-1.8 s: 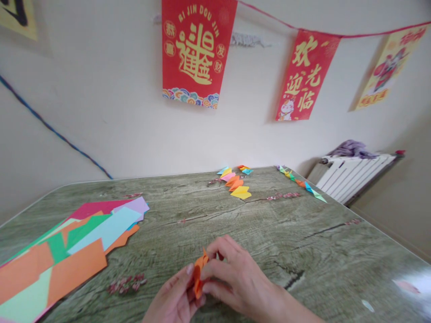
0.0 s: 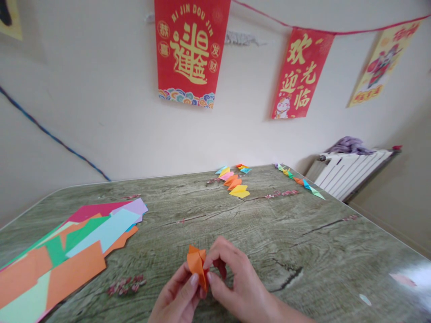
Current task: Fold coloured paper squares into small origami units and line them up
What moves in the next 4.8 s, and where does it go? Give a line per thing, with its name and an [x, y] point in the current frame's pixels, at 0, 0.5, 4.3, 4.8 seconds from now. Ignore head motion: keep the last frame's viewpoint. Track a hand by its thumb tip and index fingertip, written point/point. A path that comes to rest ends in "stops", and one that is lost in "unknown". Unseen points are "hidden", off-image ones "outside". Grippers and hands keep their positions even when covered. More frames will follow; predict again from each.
orange folded origami paper: [197, 266] [199, 269] [196, 274] [199, 275]
right hand: [212, 277]/[206, 275] [214, 279]/[214, 280] [201, 264]/[202, 276] [202, 266]/[204, 275]

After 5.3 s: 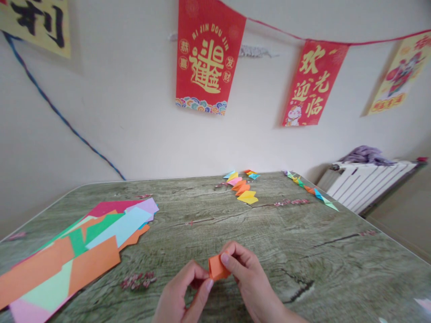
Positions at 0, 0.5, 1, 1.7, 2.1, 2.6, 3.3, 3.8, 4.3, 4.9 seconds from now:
orange folded origami paper: [218, 267] [213, 272] [210, 272] [208, 266] [209, 267] [210, 269] [210, 269] [209, 270] [209, 269] [208, 263]
left hand: [211, 279]/[209, 295] [212, 277]/[207, 295] [204, 273]/[204, 286] [193, 264]/[200, 274] [198, 272]/[201, 275] [197, 263]/[199, 269] [194, 263]/[204, 259] [195, 263]/[207, 261] [196, 267]/[211, 258] [197, 266]/[205, 262]
right hand: [224, 252]/[229, 264] [217, 263]/[222, 275] [210, 272]/[207, 277] [217, 273]/[212, 279] [217, 273]/[215, 276] [215, 263]/[217, 267] [220, 257]/[217, 259] [218, 259]/[213, 256] [224, 263]/[215, 253] [217, 262]/[214, 268]

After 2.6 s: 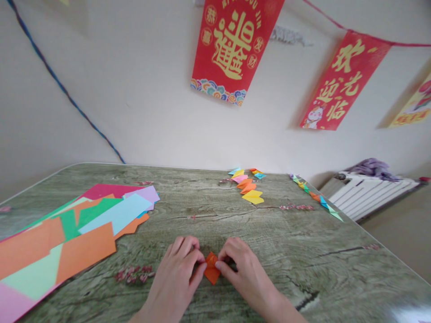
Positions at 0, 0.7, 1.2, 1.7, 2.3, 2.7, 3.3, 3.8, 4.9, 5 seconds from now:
left hand: [199, 260]/[201, 267] [196, 260]/[207, 257] [197, 260]/[210, 260] [198, 265]/[214, 257] [200, 265]/[209, 261] [203, 268]/[205, 274] [204, 269]/[203, 271] [205, 261]/[203, 269] [202, 261]/[212, 261] [202, 260]/[209, 261]
right hand: [217, 262]/[221, 267] [222, 256]/[221, 258] [221, 258]/[217, 255] [228, 264]/[220, 253] [220, 262]/[218, 268] [221, 269]/[219, 271] [220, 270]/[223, 269] [224, 266]/[225, 268] [228, 270]/[218, 264] [222, 272]/[216, 268]

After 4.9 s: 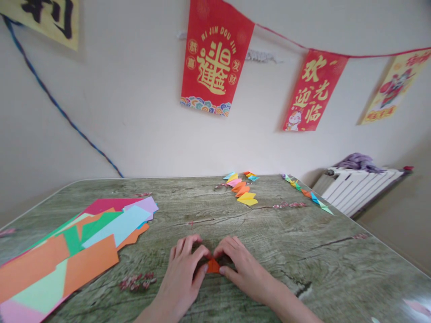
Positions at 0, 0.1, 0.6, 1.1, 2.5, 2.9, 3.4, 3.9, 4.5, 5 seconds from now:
orange folded origami paper: [213, 266] [213, 266] [211, 257] [210, 258] [210, 268] [211, 272] [212, 276] [215, 276] [218, 277] [219, 278]
left hand: [201, 263]/[210, 262] [201, 262]/[208, 262] [209, 262]/[207, 265] [212, 263]/[212, 263] [213, 270]/[213, 284] [217, 277]/[214, 289] [218, 280]/[216, 296] [217, 278]/[213, 292] [218, 282]/[220, 269] [215, 279]/[216, 280]
right hand: [225, 269]/[215, 264] [220, 272]/[214, 268] [220, 263]/[214, 258] [215, 269]/[210, 263] [212, 271]/[211, 266] [212, 268]/[212, 272] [211, 268]/[217, 281] [213, 266]/[219, 278] [212, 268]/[223, 259] [215, 263]/[220, 267]

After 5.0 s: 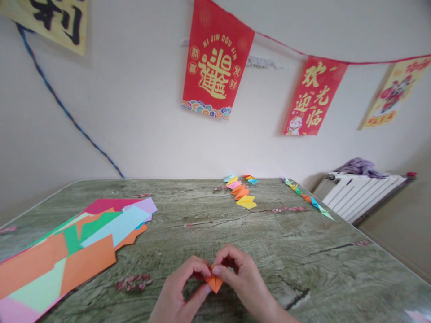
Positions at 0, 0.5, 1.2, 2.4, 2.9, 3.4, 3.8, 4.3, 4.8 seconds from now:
orange folded origami paper: [214, 282] [208, 268] [207, 273] [215, 271] [203, 266] [207, 284] [207, 276] [209, 275] [207, 278]
left hand: [210, 283]/[212, 284] [205, 276]/[205, 280] [205, 273]/[198, 271] [209, 273]/[211, 275] [204, 265]/[206, 278] [209, 270]/[209, 301] [213, 283]/[207, 296] [211, 279]/[204, 297] [208, 282]/[202, 303]
right hand: [211, 266]/[216, 271] [209, 274]/[209, 276] [207, 277]/[215, 269] [218, 274]/[220, 275] [215, 284]/[200, 280] [206, 293]/[205, 290] [208, 280]/[212, 287] [211, 281]/[220, 270] [207, 283]/[213, 279]

